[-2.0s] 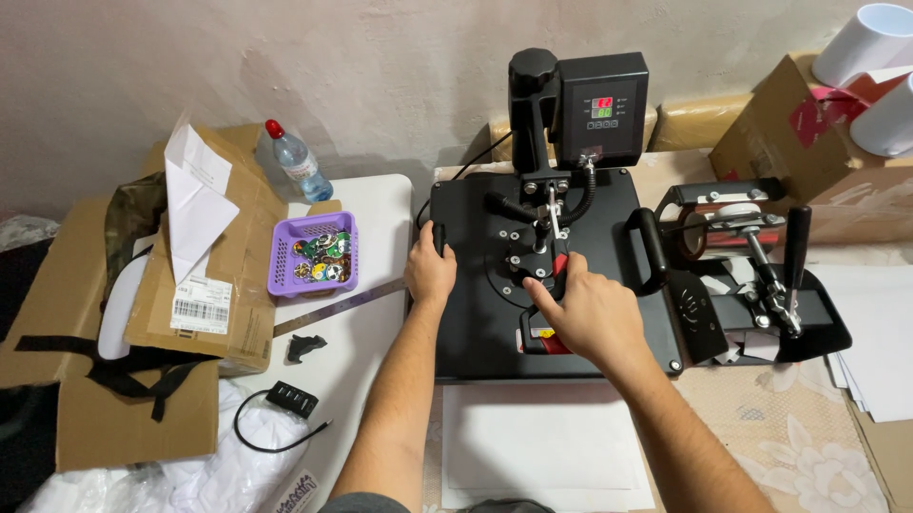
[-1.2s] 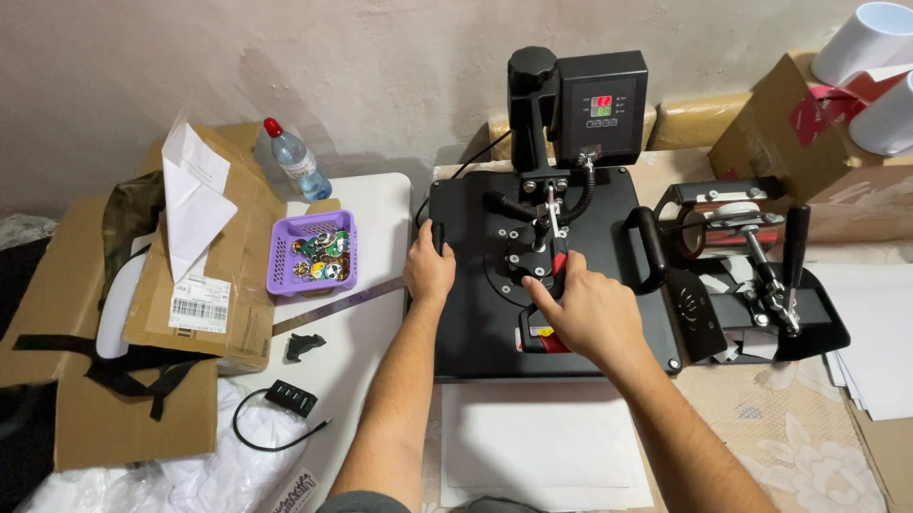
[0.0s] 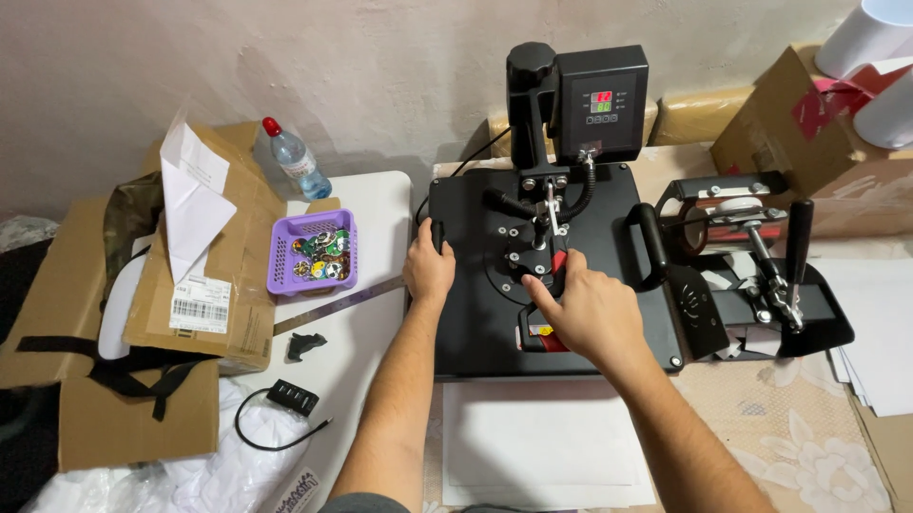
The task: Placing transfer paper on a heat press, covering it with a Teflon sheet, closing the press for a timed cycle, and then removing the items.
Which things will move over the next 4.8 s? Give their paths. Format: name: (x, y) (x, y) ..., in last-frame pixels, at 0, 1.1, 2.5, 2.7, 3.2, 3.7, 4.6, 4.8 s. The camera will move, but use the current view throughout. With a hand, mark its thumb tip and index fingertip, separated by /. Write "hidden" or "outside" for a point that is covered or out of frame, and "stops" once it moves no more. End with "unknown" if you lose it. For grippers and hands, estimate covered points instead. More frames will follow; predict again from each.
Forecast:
black swing-away heat press: (536, 265) (538, 252) (547, 258) (545, 259) (541, 257) (482, 247) (410, 173) (409, 172)
left hand: (442, 245)/(427, 221) (445, 246)/(427, 221) (444, 241)/(424, 214) (444, 241)/(423, 214) (448, 256)/(437, 237) (573, 307)/(564, 276) (395, 234)/(396, 220) (393, 234)/(394, 224)
right hand: (528, 282)/(574, 268) (520, 365)/(551, 329) unknown

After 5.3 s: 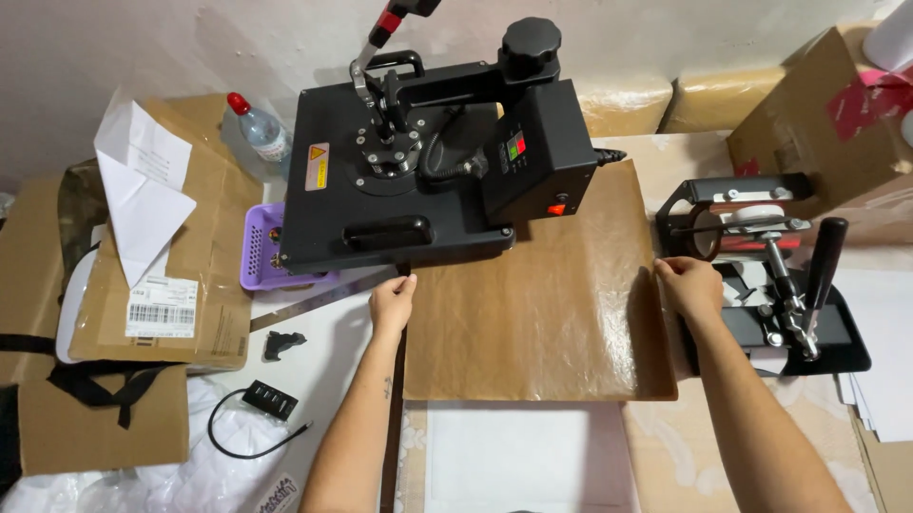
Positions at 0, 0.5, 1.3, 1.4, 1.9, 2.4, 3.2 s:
brown Teflon sheet: (536, 285) (537, 285) (541, 334) (528, 333) (421, 387) outside (260, 484)
left hand: (415, 276)/(406, 278) (416, 272)/(413, 273) (359, 334)/(360, 330) (315, 372)/(315, 368) outside outside (273, 509)/(269, 512)
right hand: (658, 262)/(663, 262) (655, 265)/(658, 267) (711, 282)/(710, 280) (723, 274)/(723, 271) (540, 244)/(541, 241) (254, 344)/(261, 331) (541, 336)/(537, 323)

